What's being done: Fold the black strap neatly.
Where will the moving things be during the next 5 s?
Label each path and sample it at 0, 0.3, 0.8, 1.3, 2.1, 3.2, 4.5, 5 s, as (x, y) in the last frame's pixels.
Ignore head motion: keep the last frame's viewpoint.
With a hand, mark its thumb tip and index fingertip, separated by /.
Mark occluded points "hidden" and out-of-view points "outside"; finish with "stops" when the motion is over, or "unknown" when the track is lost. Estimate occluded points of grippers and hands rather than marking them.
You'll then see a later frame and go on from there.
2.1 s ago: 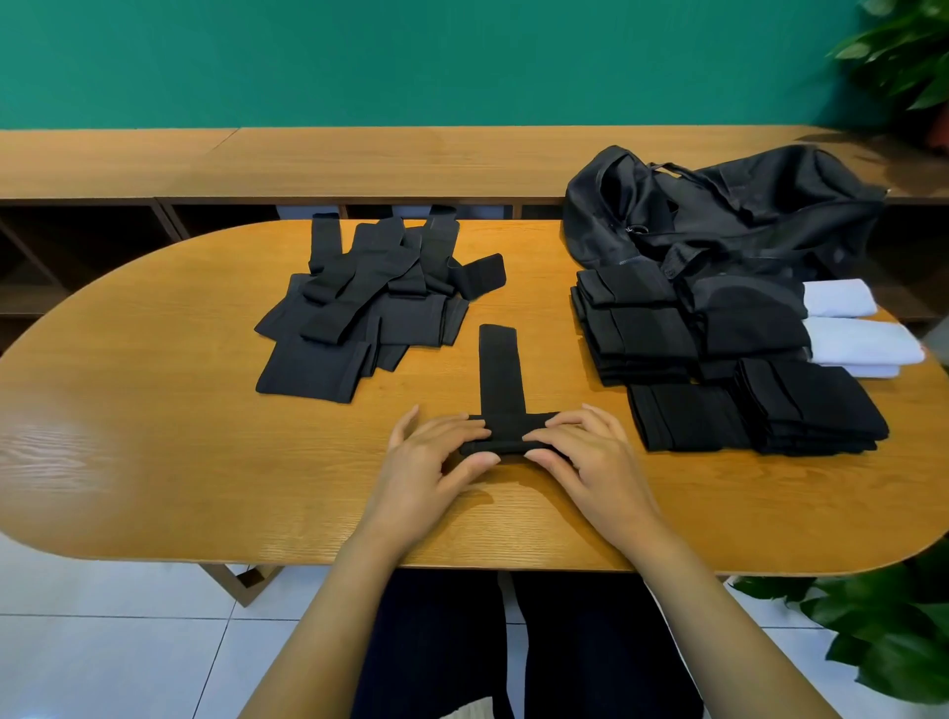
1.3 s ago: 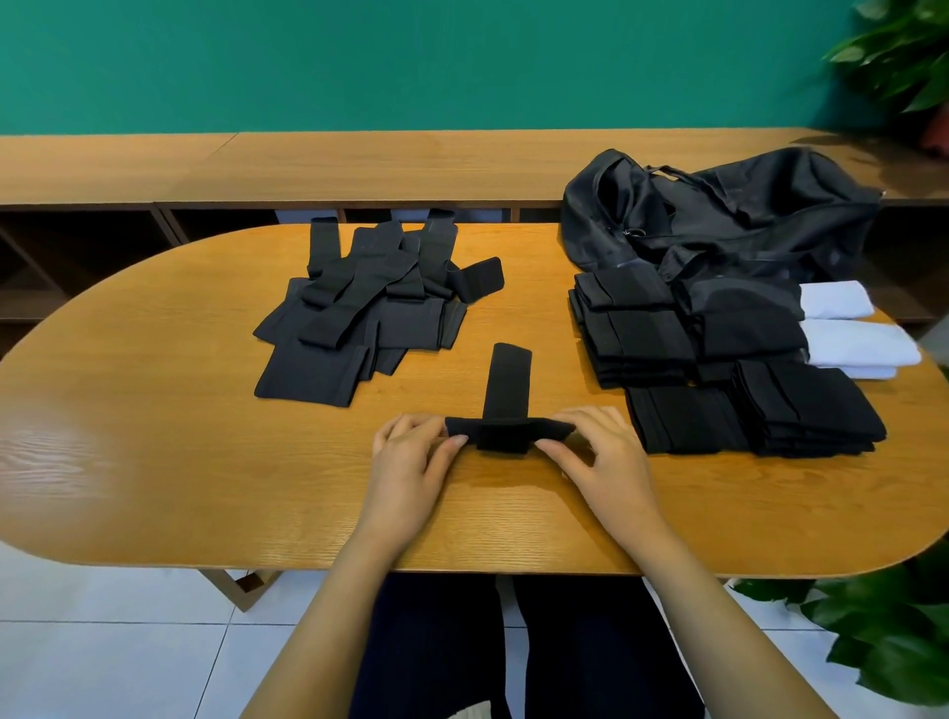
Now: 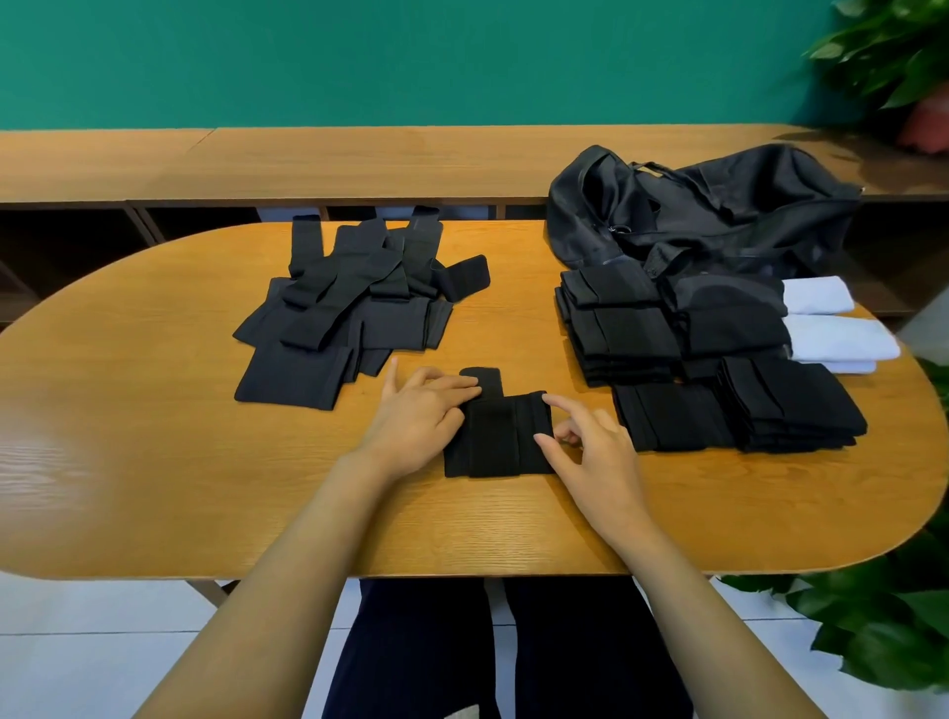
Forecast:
black wrist wrap with strap: (495, 433) (491, 434) (489, 434) (491, 437) (493, 436) (501, 431) (496, 409) (675, 392)
left hand: (454, 399)/(482, 382) (476, 417)/(474, 378) (475, 484)/(457, 390) (470, 481)/(461, 396) (467, 453)/(458, 429) (460, 425)/(434, 378) (455, 419)/(450, 383) (449, 418)/(444, 382)
right hand: (536, 432)/(541, 388) (528, 439)/(528, 403) (495, 472)/(509, 400) (501, 471)/(506, 405) (529, 434)/(524, 434) (550, 419)/(557, 378) (481, 479)/(499, 447) (657, 453)/(675, 435)

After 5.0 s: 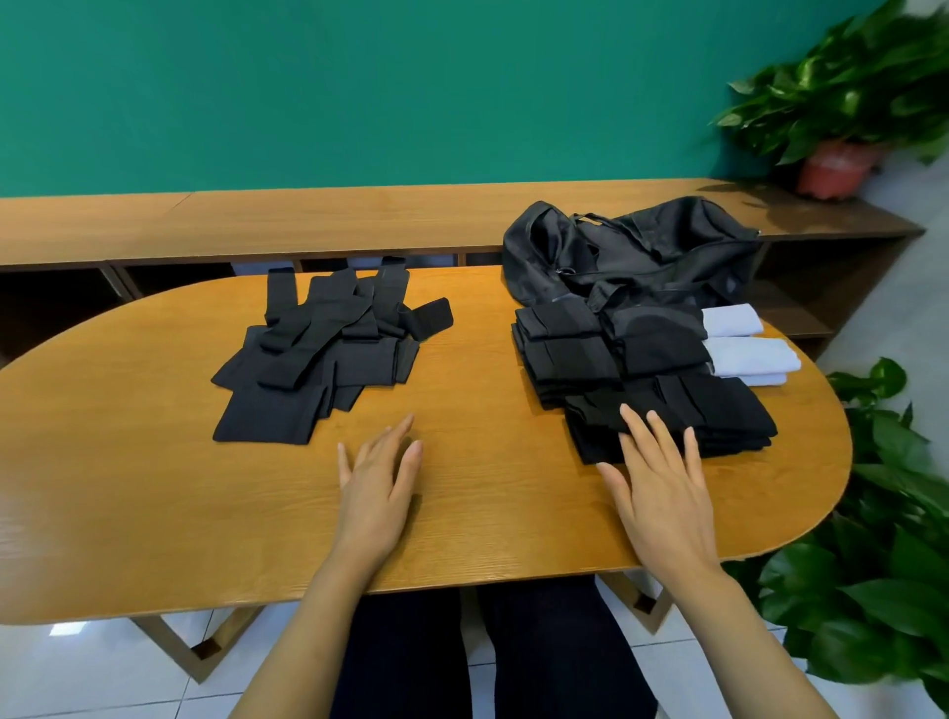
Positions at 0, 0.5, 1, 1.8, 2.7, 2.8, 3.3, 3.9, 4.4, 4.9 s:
black wrist wrap with strap: (365, 360) (365, 360) (365, 360) (379, 370) (447, 453) (452, 456) (468, 475) stops
left hand: (415, 441)/(411, 411) (413, 441)/(411, 414) (414, 439)/(413, 421) (407, 404)/(413, 375) (407, 405)/(396, 371) (405, 402)/(397, 369) (385, 388)/(372, 365) (389, 339)/(397, 330) (380, 311)/(385, 313) (389, 320)/(381, 289)
right hand: (600, 461)/(619, 447) (588, 455)/(585, 464) (469, 454)/(468, 435) (478, 444)/(483, 420) (482, 441)/(474, 442) (489, 439)/(486, 445) (494, 437)/(503, 452) (440, 398)/(436, 367) (445, 363)/(442, 362) (470, 338)/(463, 292)

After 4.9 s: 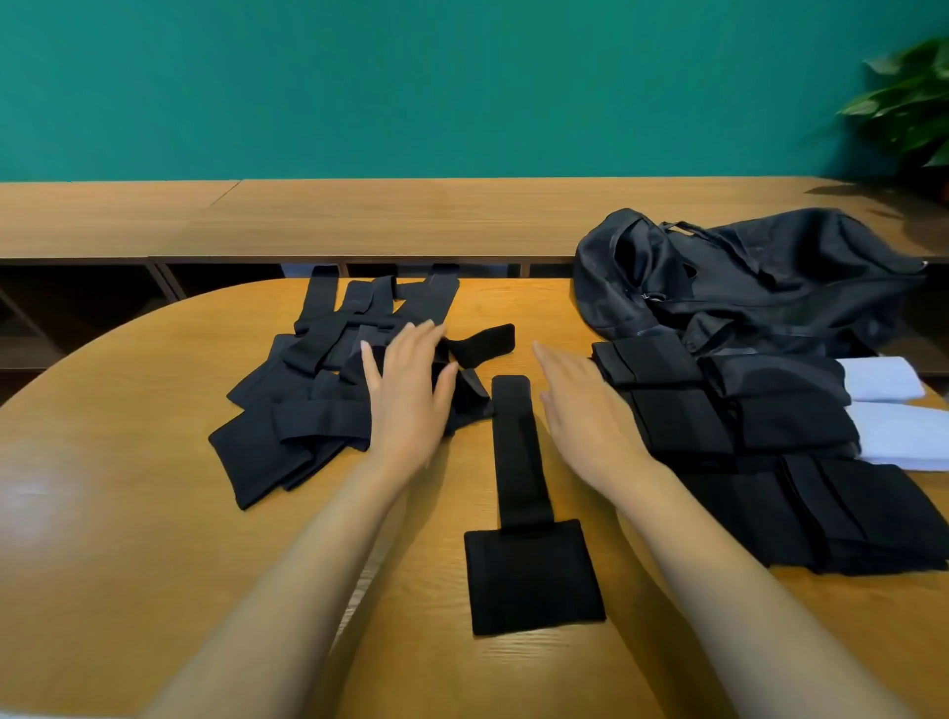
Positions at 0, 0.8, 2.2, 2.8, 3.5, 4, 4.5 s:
black wrist wrap with strap: (531, 563) (541, 578) (541, 570) (539, 584) (548, 592) (547, 597) (554, 584)
left hand: (446, 361)/(439, 322) (538, 651)/(527, 572) (492, 594)/(465, 518) (523, 631)/(508, 557) (543, 668)/(523, 590) (505, 618)/(489, 624) (506, 618)/(477, 528)
right hand: (543, 389)/(539, 332) (567, 623)/(561, 566) (598, 597)/(606, 554) (578, 632)/(568, 581) (589, 627)/(574, 596) (581, 627)/(586, 578) (617, 609)/(606, 567)

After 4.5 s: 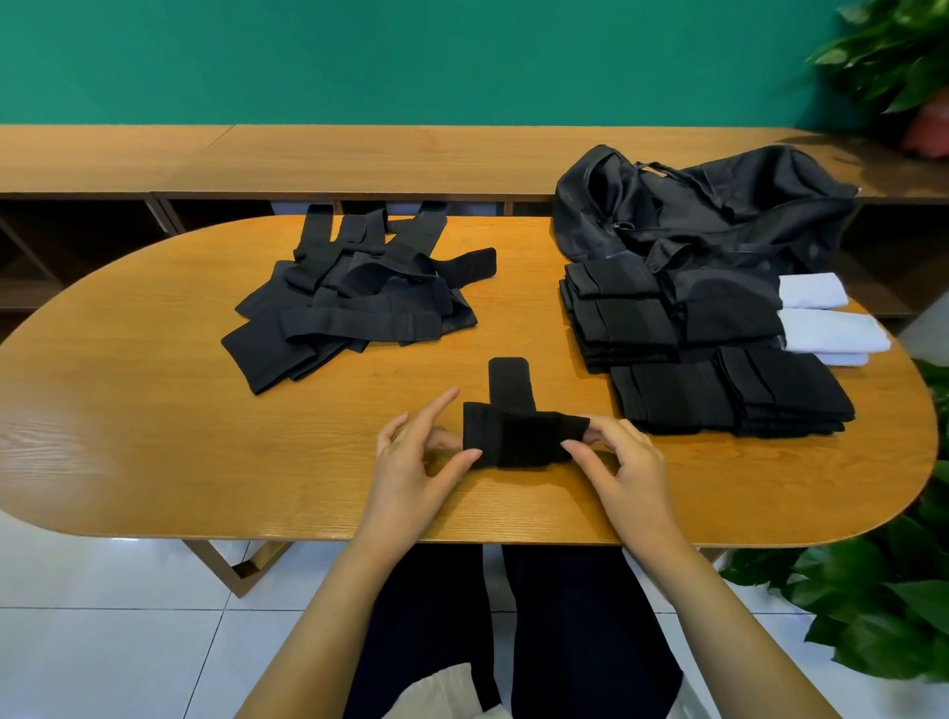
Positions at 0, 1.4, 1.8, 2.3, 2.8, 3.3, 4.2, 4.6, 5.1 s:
black wrist wrap with strap: (520, 434) (516, 457) (509, 461) (508, 454) (511, 438) (512, 450) (525, 388) (668, 380) (669, 377)
left hand: (479, 447)/(457, 382) (472, 421)/(492, 391) (492, 505)/(488, 439) (492, 485)/(491, 447) (469, 441)/(466, 450) (475, 442)/(446, 390) (471, 438)/(450, 389) (470, 438)/(454, 393) (467, 440)/(459, 403)
right hand: (569, 444)/(564, 422) (552, 452)/(556, 408) (541, 458)/(531, 426) (539, 466)/(532, 453) (554, 452)/(553, 441) (556, 444)/(566, 392) (523, 456)/(536, 420) (661, 431)/(679, 416) (619, 416)/(613, 406)

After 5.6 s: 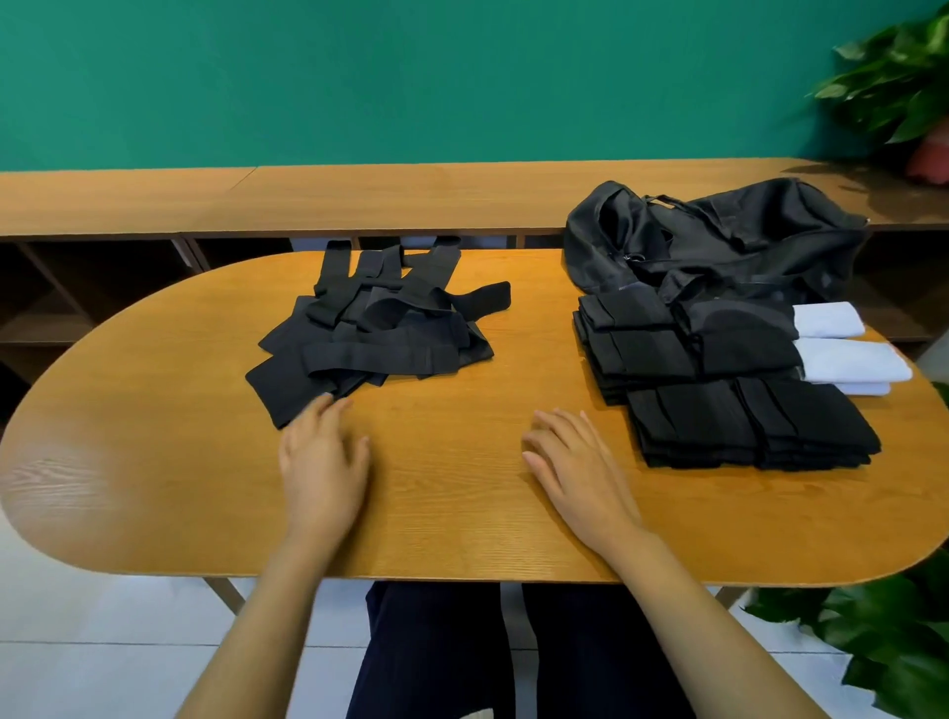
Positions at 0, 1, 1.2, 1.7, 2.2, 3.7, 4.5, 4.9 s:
black wrist wrap with strap: (288, 385) (453, 430) (482, 446) (512, 470) (502, 465) (530, 497) (537, 496) (536, 476)
left hand: (364, 437)/(346, 401) (483, 480)/(492, 456) (495, 465)/(501, 433) (460, 439)/(471, 430) (416, 383)/(399, 344) (501, 508)/(505, 510) (495, 508)/(495, 491) (488, 486)/(467, 447)
right hand: (526, 451)/(523, 440) (541, 441)/(537, 424) (537, 448)/(521, 429) (541, 420)/(540, 430) (447, 388)/(451, 360) (546, 536)/(541, 490) (588, 509)/(572, 486) (584, 478)/(589, 451)

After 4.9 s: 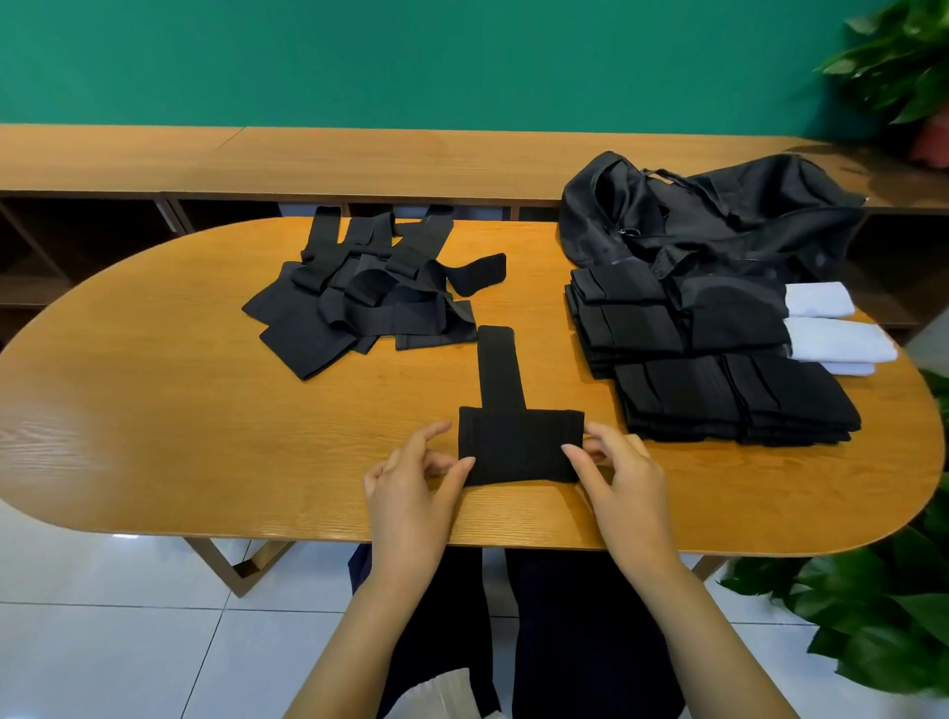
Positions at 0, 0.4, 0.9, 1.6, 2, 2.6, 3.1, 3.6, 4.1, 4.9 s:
black wrist wrap with strap: (517, 442) (508, 443) (512, 449) (523, 462) (514, 446) (516, 466) (514, 467) (509, 472) (514, 472) (515, 454)
left hand: (471, 453)/(451, 414) (467, 444)/(448, 409) (497, 475)/(496, 464) (488, 467)/(484, 467) (478, 455)/(461, 416) (481, 451)/(480, 421) (489, 428)/(509, 402) (485, 517)/(483, 452) (489, 501)/(479, 463) (479, 473)/(461, 420)
right hand: (567, 447)/(574, 422) (546, 440)/(561, 400) (529, 488)/(529, 451) (551, 481)/(549, 450) (573, 456)/(567, 450) (553, 469)/(550, 429) (549, 477)/(534, 439) (545, 491)/(521, 449) (540, 511)/(534, 466) (567, 460)/(562, 459)

